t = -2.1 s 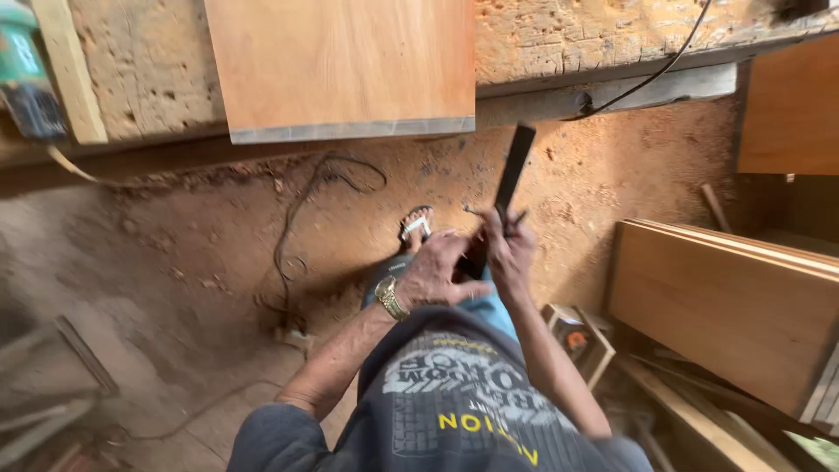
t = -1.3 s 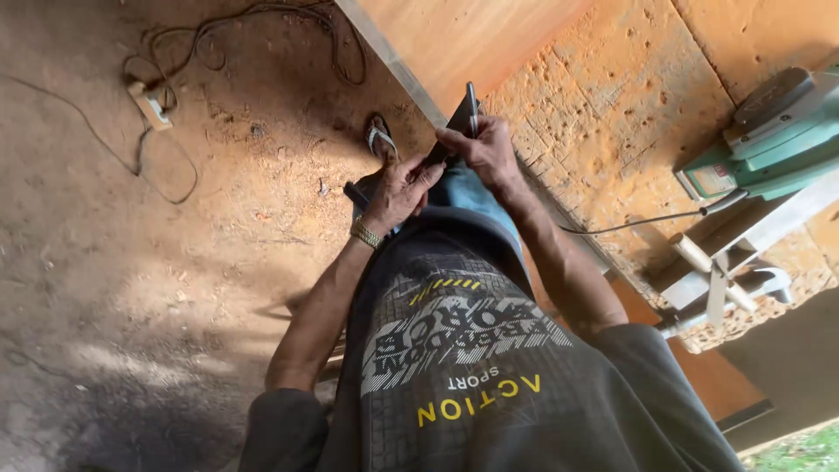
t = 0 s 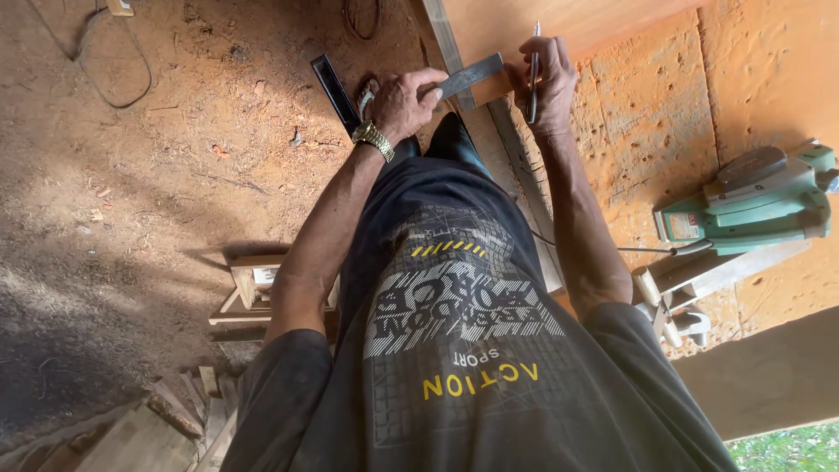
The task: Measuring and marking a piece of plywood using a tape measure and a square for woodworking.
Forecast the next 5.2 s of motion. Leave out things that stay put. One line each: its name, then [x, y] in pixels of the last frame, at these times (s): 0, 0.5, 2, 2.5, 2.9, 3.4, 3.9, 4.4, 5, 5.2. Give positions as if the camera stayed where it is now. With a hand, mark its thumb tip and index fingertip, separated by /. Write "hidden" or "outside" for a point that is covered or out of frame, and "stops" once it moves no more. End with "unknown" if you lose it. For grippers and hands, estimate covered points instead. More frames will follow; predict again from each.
right hand: [503, 58]/[524, 48] [503, 53]/[528, 39] [500, 53]/[524, 39] [498, 54]/[523, 40] [498, 54]/[522, 39] [521, 57]/[528, 55] [520, 64]/[526, 64] [512, 60]/[518, 60] [502, 63]/[507, 68] [500, 63]/[504, 67]

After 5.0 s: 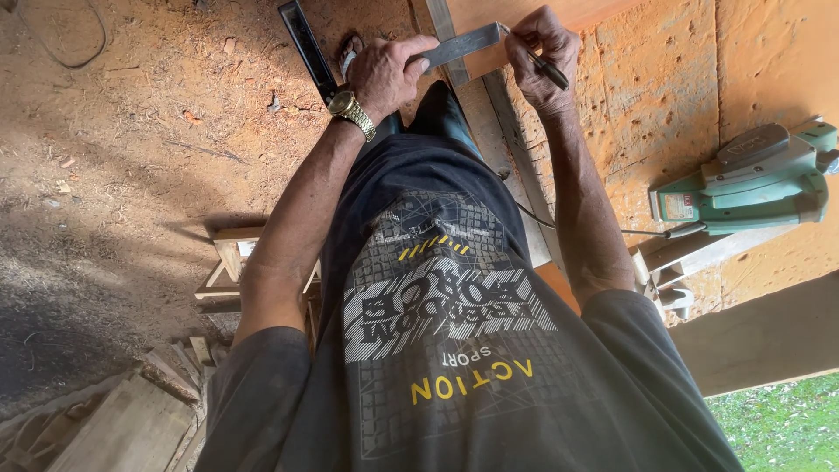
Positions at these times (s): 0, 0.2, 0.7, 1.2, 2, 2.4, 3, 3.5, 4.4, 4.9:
try square with steel blade and black handle: [447, 50] [446, 49] [446, 50] [442, 52] [444, 53] [441, 53] [439, 50] outside [642, 50] [629, 48]
black pen with silver tip: [539, 60] [535, 58] [535, 61] [530, 62] [531, 66] [524, 67] [528, 53] [660, 137] [622, 128] [619, 129]
left hand: [429, 65]/[434, 42] [428, 65]/[432, 42] [429, 62]/[434, 40] [425, 64]/[431, 42] [425, 67]/[432, 45] [422, 65]/[428, 43] [420, 66]/[425, 42] outside [638, 37]/[647, 28] [624, 30]/[635, 23]
right hand: [514, 31]/[519, 37] [512, 31]/[517, 36] [512, 31]/[517, 38] [508, 32]/[513, 39] [509, 35]/[515, 41] [503, 36]/[509, 44] [504, 23]/[509, 29] [662, 103]/[654, 90] [607, 99]/[636, 100] [608, 100]/[633, 100]

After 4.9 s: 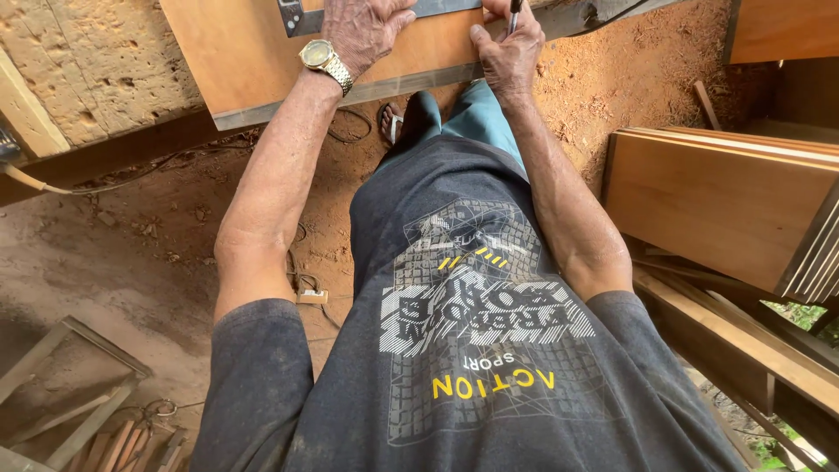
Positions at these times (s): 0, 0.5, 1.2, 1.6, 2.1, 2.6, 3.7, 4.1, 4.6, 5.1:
try square with steel blade and black handle: [430, 5] [427, 10] [428, 14] [427, 18] [424, 19] [423, 22] [423, 21] [422, 18] [424, 5] [259, 108]
black pen with silver tip: [514, 13] [500, 16] [485, 72] [480, 73] [475, 75] [475, 74] [474, 73] [497, 59] [620, 125] [568, 73]
left hand: [410, 17]/[409, 2] [409, 25]/[408, 8] [404, 30]/[410, 7] [404, 34]/[410, 10] [399, 36]/[407, 9] [400, 38]/[404, 15] [400, 37]/[403, 14] [399, 35]/[403, 15] [418, 18]/outside [271, 131]/[265, 136]
right hand: [476, 27]/outside [470, 32]/[483, 6] [454, 41]/[458, 40] [454, 43]/[463, 47] [449, 44]/[460, 47] [447, 45]/[460, 47] [445, 45]/[459, 47] [462, 33]/[474, 36] [632, 76]/[603, 81] [530, 65]/[556, 45]

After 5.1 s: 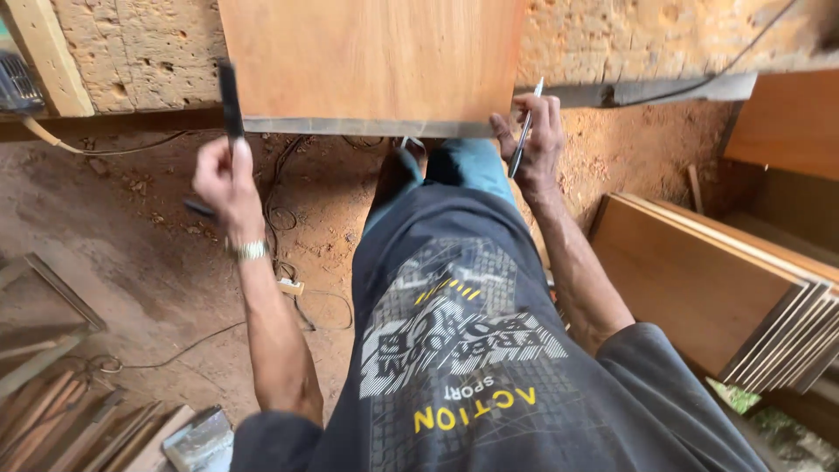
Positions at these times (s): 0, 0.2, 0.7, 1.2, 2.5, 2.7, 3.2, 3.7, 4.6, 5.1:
try square with steel blade and black handle: [233, 121] [266, 199] [222, 187] [227, 164] [240, 149] [243, 145] [242, 155] [250, 155] stops
black pen with silver tip: [526, 128] [512, 135] [426, 166] [333, 222] [311, 170] [307, 159] [257, 115] [245, 110] [264, 109] [265, 108]
left hand: [241, 143]/[237, 145] [277, 213]/[276, 213] [231, 202]/[222, 194] [231, 184]/[220, 168] [250, 164]/[233, 158] [254, 163]/[239, 158] [250, 170]/[234, 163] [258, 169]/[243, 161] [262, 173]/[248, 163] [264, 172]/[248, 162]
right hand: [492, 115]/[516, 101] [479, 129]/[502, 110] [395, 165]/[399, 150] [308, 213]/[307, 194] [282, 174]/[287, 163] [279, 157]/[282, 152] [235, 118]/[239, 108] [225, 117]/[224, 112] [247, 110]/[247, 110] [247, 110]/[248, 110]

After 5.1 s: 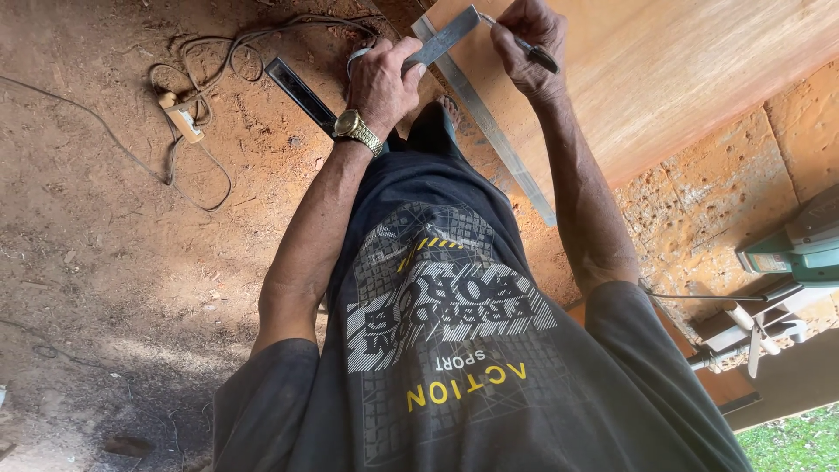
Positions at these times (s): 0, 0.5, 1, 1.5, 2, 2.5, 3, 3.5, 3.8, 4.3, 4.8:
try square with steel blade and black handle: [435, 46] [437, 43] [437, 42] [437, 40] [437, 38] [435, 39] [434, 39] [431, 37] [427, 34] [421, 43] [547, 36]
black pen with silver tip: [523, 46] [525, 45] [523, 46] [525, 45] [525, 44] [522, 44] [520, 45] [517, 42] [514, 38] [578, 43] [599, 193]
left hand: [424, 70]/[418, 43] [423, 68]/[418, 41] [422, 66]/[417, 41] [422, 64]/[419, 39] [422, 63]/[419, 37] [421, 63]/[416, 36] [422, 59]/[418, 37] [420, 56]/[414, 34] [415, 54]/[410, 32] [414, 61]/[409, 39] [530, 34]/[550, 17]
right hand: [501, 23]/[504, 26] [500, 22]/[503, 25] [501, 23]/[501, 27] [503, 22]/[502, 25] [501, 20]/[502, 25] [499, 20]/[501, 22] [497, 21]/[499, 23] [494, 17]/[495, 16] [493, 12]/[494, 13] [536, 2]/outside [609, 166]/[610, 171]

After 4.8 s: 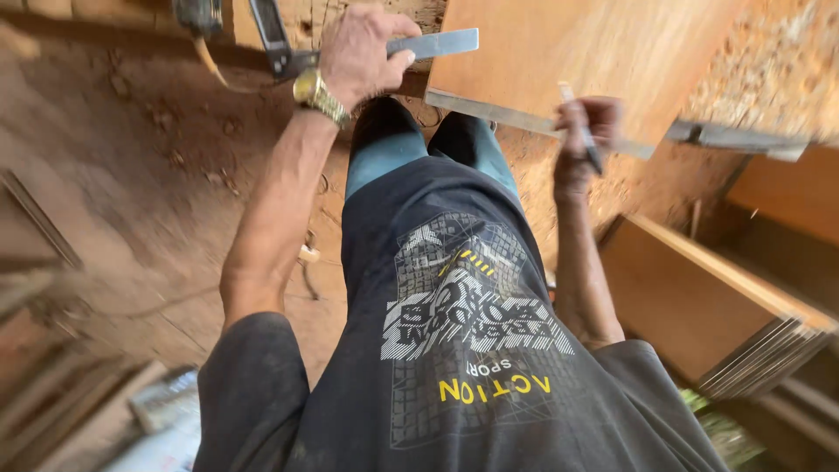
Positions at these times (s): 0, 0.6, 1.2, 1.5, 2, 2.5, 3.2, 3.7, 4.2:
try square with steel blade and black handle: [422, 46] [471, 34] [481, 49] [487, 57] [484, 60] [486, 61] [482, 60] [480, 62] [349, 48]
black pen with silver tip: [583, 131] [555, 143] [555, 145] [555, 142] [556, 136] [549, 131] [545, 128] [544, 126] [573, 141]
left hand: [407, 55]/[412, 33] [443, 35]/[431, 28] [459, 52]/[491, 38] [466, 58]/[497, 43] [464, 62]/[496, 48] [465, 61]/[498, 51] [459, 58]/[491, 47] [459, 62]/[489, 52] outside/[447, 13]
right hand: [574, 101]/[581, 104] [549, 112]/[547, 107] [549, 112]/[549, 108] [549, 110]/[549, 107] [547, 109]/[549, 101] [541, 105]/[544, 107] [539, 103]/[540, 105] [538, 101]/[540, 104] [575, 111]/[575, 108]

